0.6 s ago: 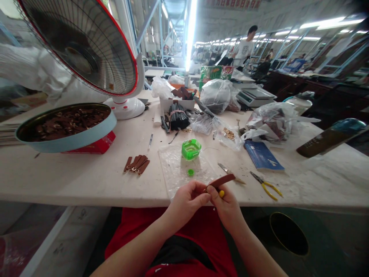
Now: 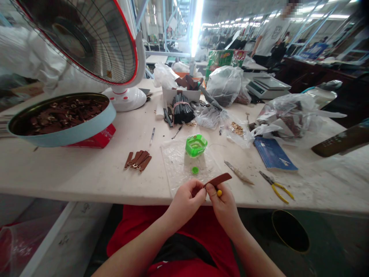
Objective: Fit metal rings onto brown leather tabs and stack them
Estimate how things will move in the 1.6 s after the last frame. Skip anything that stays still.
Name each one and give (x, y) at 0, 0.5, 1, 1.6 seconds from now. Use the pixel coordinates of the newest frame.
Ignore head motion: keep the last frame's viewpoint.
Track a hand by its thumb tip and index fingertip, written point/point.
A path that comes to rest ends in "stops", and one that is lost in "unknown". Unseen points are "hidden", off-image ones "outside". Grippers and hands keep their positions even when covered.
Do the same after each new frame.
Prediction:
brown leather tab: (217, 181) (209, 172) (192, 165) (189, 164)
yellow-handled screwdriver: (219, 193) (213, 181) (222, 172) (209, 166)
left hand: (205, 191)/(205, 193) (200, 182)/(199, 186) (186, 173)/(183, 178) (184, 174)/(181, 179)
right hand: (208, 185)/(206, 189) (203, 176)/(203, 182) (223, 159)/(216, 163) (207, 160)/(205, 164)

